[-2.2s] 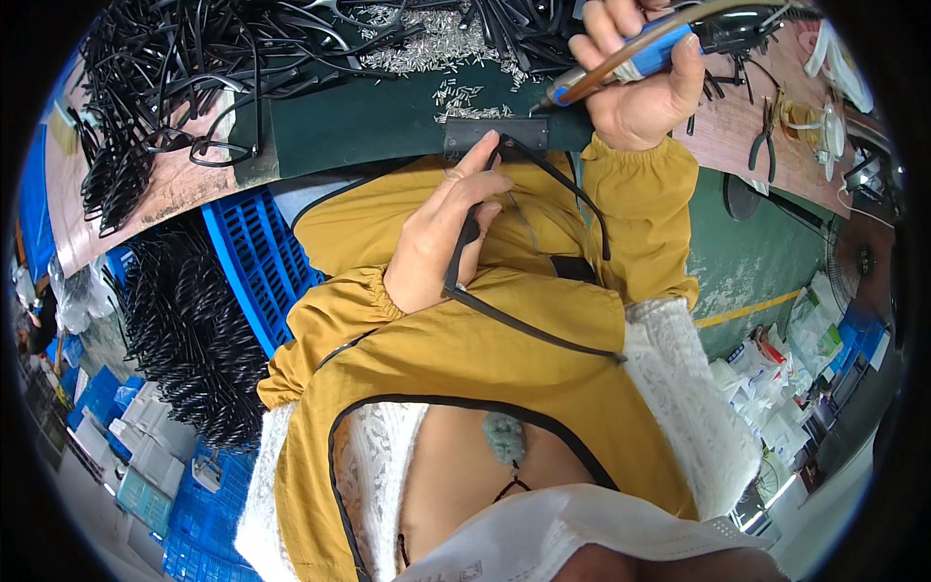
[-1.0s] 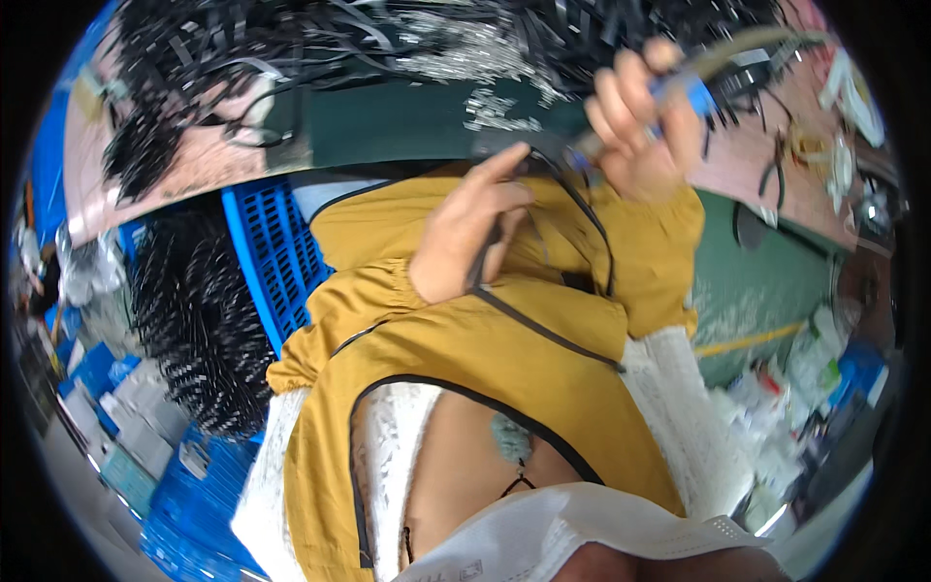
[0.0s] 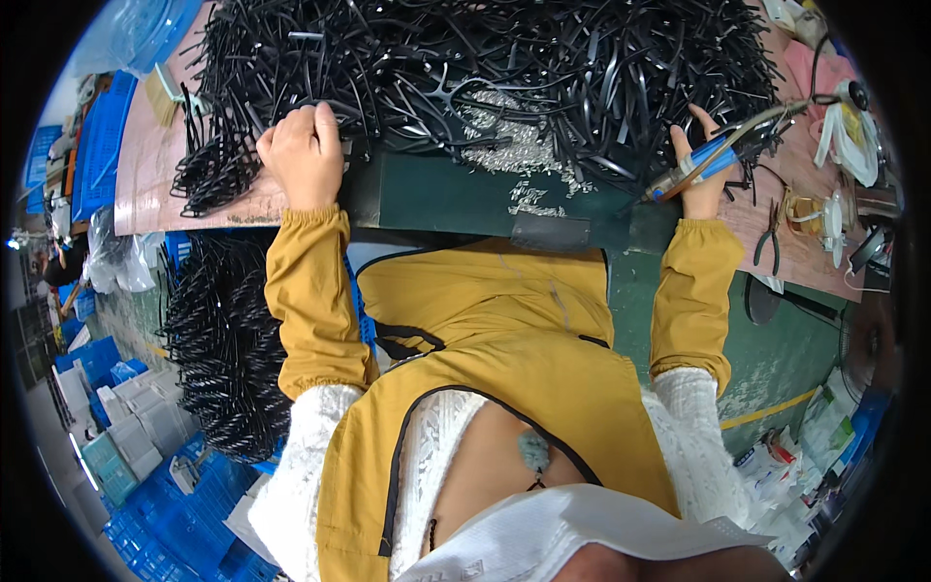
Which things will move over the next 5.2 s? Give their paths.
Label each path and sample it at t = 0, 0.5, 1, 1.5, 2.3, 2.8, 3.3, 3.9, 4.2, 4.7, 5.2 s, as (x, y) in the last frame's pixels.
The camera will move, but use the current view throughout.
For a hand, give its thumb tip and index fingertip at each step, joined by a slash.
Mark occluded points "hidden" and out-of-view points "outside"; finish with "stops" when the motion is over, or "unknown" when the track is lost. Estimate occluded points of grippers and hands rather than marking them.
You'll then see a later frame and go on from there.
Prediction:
blue and black electric screwdriver: (710, 157) (722, 171) (722, 171) (722, 171) (722, 171) (722, 171) (722, 171) (722, 171) (722, 171) (683, 159) (675, 178)
black eyeglass frame: hidden hidden (408, 141) (481, 217) (503, 275) (462, 229) (527, 291) (524, 287) (498, 263) (509, 282) (538, 305)
black temple arm: hidden hidden hidden (632, 212) (607, 212) (545, 259) (529, 316) (525, 311) (511, 286) (509, 306) (519, 317)
black temple arm: hidden hidden hidden hidden hidden hidden (609, 216) (571, 198) (508, 165) (441, 175) (502, 190)
left hand: (325, 109)/(323, 120) outside (438, 127)/(436, 137) (491, 204)/(482, 184) (539, 285)/(516, 254) (450, 190)/(483, 194) (530, 261)/(562, 269) (531, 260)/(562, 262) (502, 213)/(521, 192) (507, 242)/(536, 243) (559, 260)/(567, 261)
right hand: (678, 128)/(692, 109) (726, 137)/(731, 121) (669, 223)/(663, 206) (574, 209)/(575, 203) (557, 212)/(558, 208) outside (569, 220)/(570, 212) (549, 212)/(551, 204) (735, 222)/(733, 209) (718, 132)/(688, 109) (717, 167)/(680, 139)

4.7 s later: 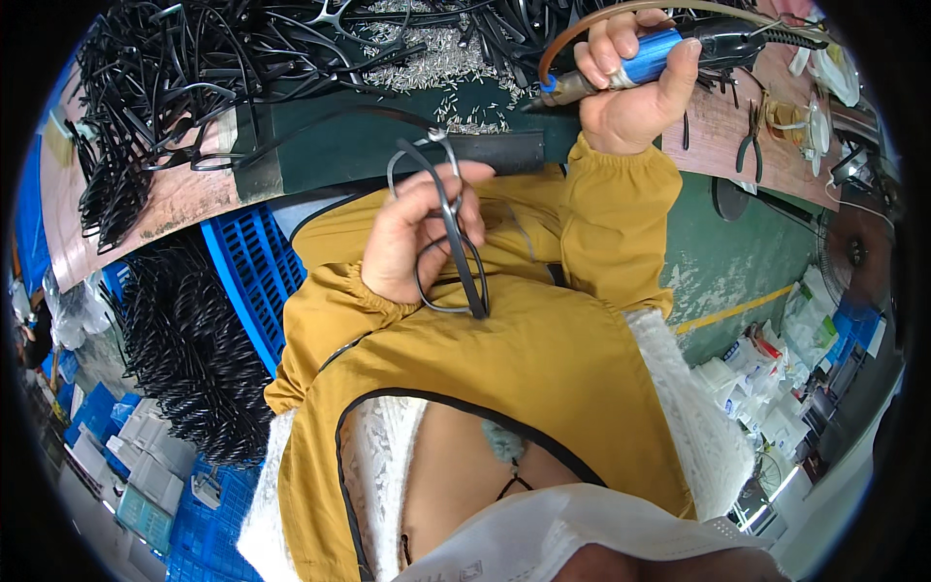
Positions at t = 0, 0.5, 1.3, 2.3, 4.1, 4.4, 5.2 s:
blue and black electric screwdriver: (655, 52) (649, 74) (644, 133) (617, 143) (604, 72) (645, 135) (709, 79)
black eyeglass frame: (452, 226) (494, 244) (490, 245) (487, 243) (468, 237) (479, 232) (188, 197)
black temple arm: (458, 255) (473, 263) (469, 267) (459, 263) (557, 213) (563, 190) hidden
black temple arm: (342, 113) (425, 115) (416, 127) (411, 128) (531, 339) (550, 311) hidden
left hand: (440, 177)/(477, 171) (511, 187)/(520, 185) (505, 190)/(521, 183) (497, 191)/(510, 186) (470, 221)/(499, 195) (473, 214)/(499, 200) (185, 209)/(185, 186)
right hand: (699, 22)/outside (706, 62)/(653, 27) (697, 160)/(647, 89) (652, 160)/(589, 114) (631, 13)/(592, 21) (674, 109)/(619, 94) (695, 73)/(693, 58)

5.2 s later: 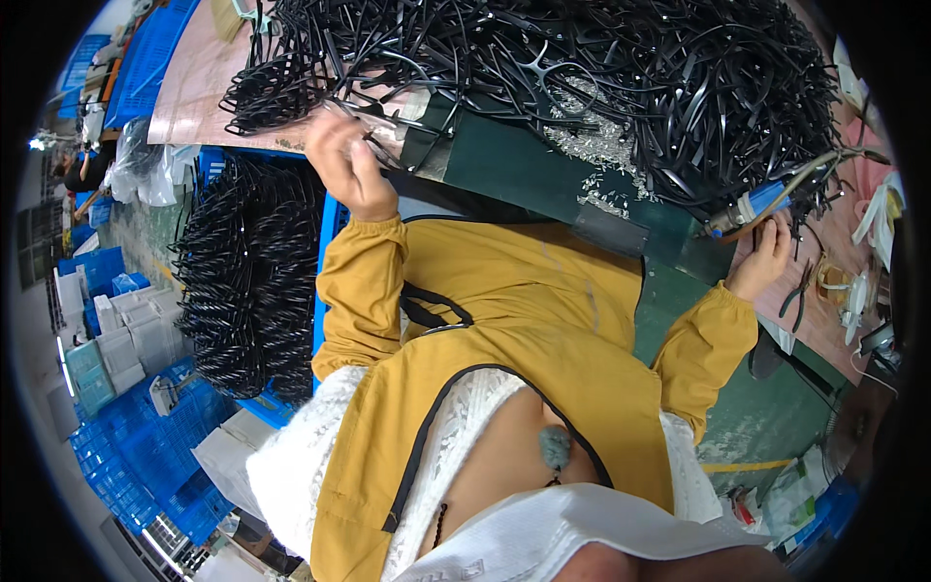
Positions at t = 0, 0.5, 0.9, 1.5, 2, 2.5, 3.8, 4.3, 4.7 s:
black eyeglass frame: (367, 134) (331, 172) (308, 195) hidden hidden hidden hidden hidden hidden
black eyeglass frame: hidden hidden hidden hidden hidden hidden (551, 264) (515, 201) (521, 202)
black temple arm: hidden hidden hidden hidden hidden hidden (665, 218) (586, 274) (602, 281)
left hand: (360, 141)/(367, 124) (363, 216)/(337, 222) (353, 225)/(324, 233) (440, 72)/(418, 61) outside outside (582, 288)/(565, 247) (521, 167)/(540, 157) (525, 162)/(542, 165)
right hand: (774, 222)/(776, 209) (772, 228)/(776, 218) (775, 232)/(779, 223) (763, 217)/(780, 211) (761, 212)/(769, 201) (817, 264)/(819, 246) (615, 213)/(619, 206) (547, 17)/(565, 9) (598, 29)/(597, 23)

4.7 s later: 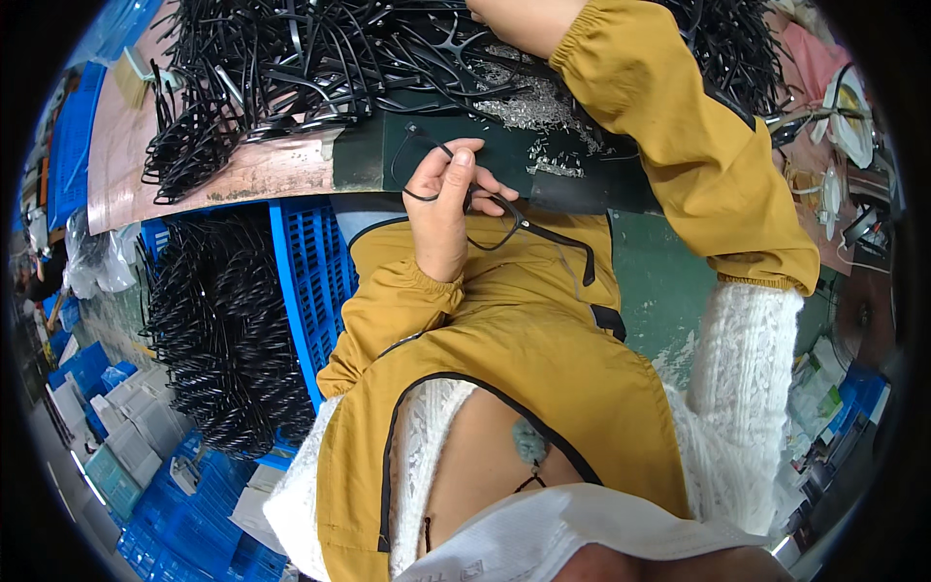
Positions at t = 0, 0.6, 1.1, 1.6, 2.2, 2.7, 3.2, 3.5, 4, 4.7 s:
blue and black electric screwdriver: (742, 145) (742, 145) (742, 145) (742, 145) (733, 141) (695, 125) (699, 194) (682, 184) (703, 136) (687, 153)
black eyeglass frame: (468, 189) (536, 254) (544, 254) (545, 254) (537, 222) (543, 269) (559, 271) (556, 268) (535, 225) (541, 264)
black temple arm: (575, 247) (507, 334) (539, 285) (579, 269) (546, 250) (540, 288) (534, 289) (527, 281) (539, 248) (608, 245)
black temple arm: hidden (626, 163) (620, 163) (594, 170) (534, 154) (481, 143) (510, 156) (505, 157) (458, 86) (587, 352)
left hand: (462, 147)/(481, 144) (547, 208)/(573, 235) (557, 221)/(585, 220) (559, 223)/(583, 226) (567, 182)/(575, 167) (547, 222)/(566, 217) (573, 223)/(583, 222) (572, 222)/(584, 222) (513, 188)/(558, 175) (537, 252)/(564, 226)
right hand: outside (588, 173)/(585, 168) (579, 181)/(580, 173) (581, 183)/(581, 177) (777, 136)/(764, 109) (735, 97)/(707, 80) (724, 217)/(684, 163) (696, 198)/(667, 159) (734, 133)/(700, 110) (712, 131)/(660, 94)

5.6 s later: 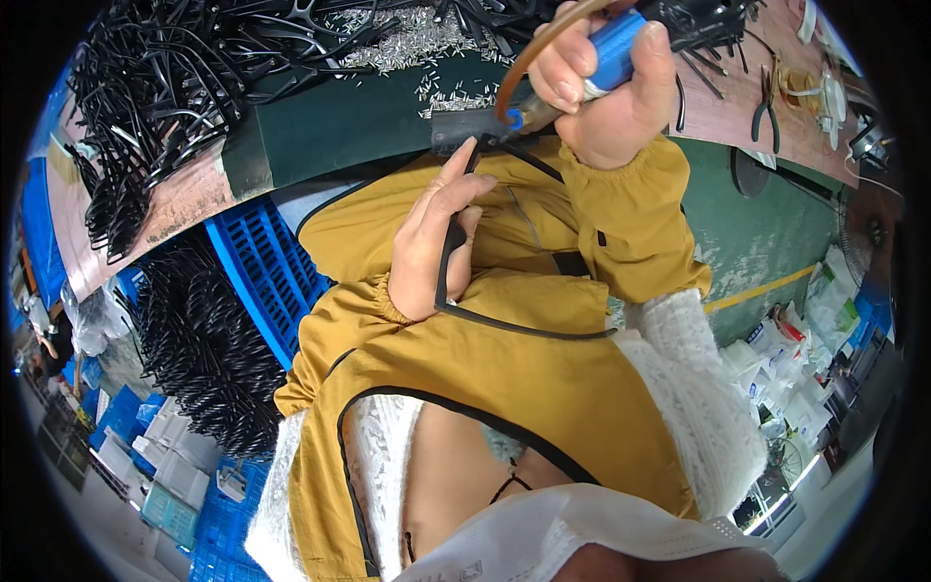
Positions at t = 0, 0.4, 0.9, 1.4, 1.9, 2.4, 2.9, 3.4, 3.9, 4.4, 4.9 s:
blue and black electric screwdriver: (614, 49) (571, 36) (679, 24) outside (692, 12) stops
black eyeglass frame: (455, 233) (458, 237) (205, 309) hidden hidden hidden hidden hidden hidden hidden hidden
black eyeglass frame: hidden hidden hidden hidden hidden hidden (390, 33) (415, 198) (324, 174) (331, 173) (332, 171)
black temple arm: hidden hidden hidden hidden hidden (730, 36) (621, 129) (537, 74) (491, 177) (472, 201) (473, 199)
left hand: (466, 210)/(484, 181) (467, 205)/(482, 192) (220, 253)/(217, 249) (187, 130)/(190, 117) outside outside (406, 88)/(422, 79) (459, 212)/(401, 167) (332, 157)/(321, 119) (311, 140)/(336, 116) (316, 140)/(341, 119)
right hand: (667, 11)/outside outside (746, 22)/outside (641, 38)/(651, 14) (664, 13)/(669, 6) (715, 39)/(708, 31) (541, 103)/(527, 97) (481, 104)/(482, 93) (423, 76)/(401, 60) outside outside

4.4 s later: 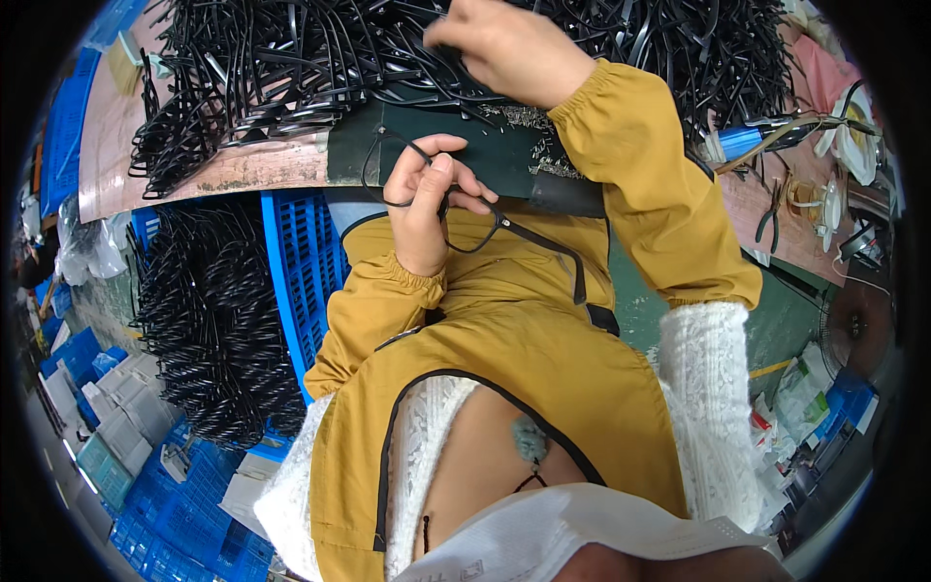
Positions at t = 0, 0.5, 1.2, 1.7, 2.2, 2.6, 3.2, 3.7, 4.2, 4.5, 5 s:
blue and black electric screwdriver: (742, 141) (742, 141) (742, 141) (742, 141) (742, 141) (741, 133) (713, 143) (686, 194) (691, 124) (697, 122) (680, 150)
black eyeglass frame: (444, 189) (444, 188) (468, 205) (536, 257) (541, 254) (545, 223) (547, 273) (550, 269) (525, 253) (490, 181) (522, 264)
black temple arm: (560, 249) (559, 247) (548, 285) (541, 278) (546, 274) (562, 254) (525, 285) (520, 279) (517, 275) (553, 263) (611, 242)
black temple arm: hidden hidden hidden (620, 161) (594, 159) (575, 155) (508, 153) (498, 160) (469, 116) (510, 203) (569, 360)
left hand: (440, 154)/(460, 142) (443, 156)/(462, 145) (440, 147)/(499, 154) (552, 226)/(578, 225) (552, 228)/(580, 227) (570, 182)/(575, 158) (562, 230)/(570, 230) (566, 226)/(574, 225) (514, 198)/(558, 199) (523, 197)/(526, 151) (537, 246)/(559, 224)
right hand: (459, 15)/(457, 4) outside (607, 133)/(605, 120) (584, 175)/(585, 167) (573, 179)/(575, 173) (775, 136)/(764, 114) (752, 139)/(723, 103) (701, 206)/(678, 158) (738, 109)/(716, 89) (733, 97)/(708, 78) (712, 133)/(673, 92)

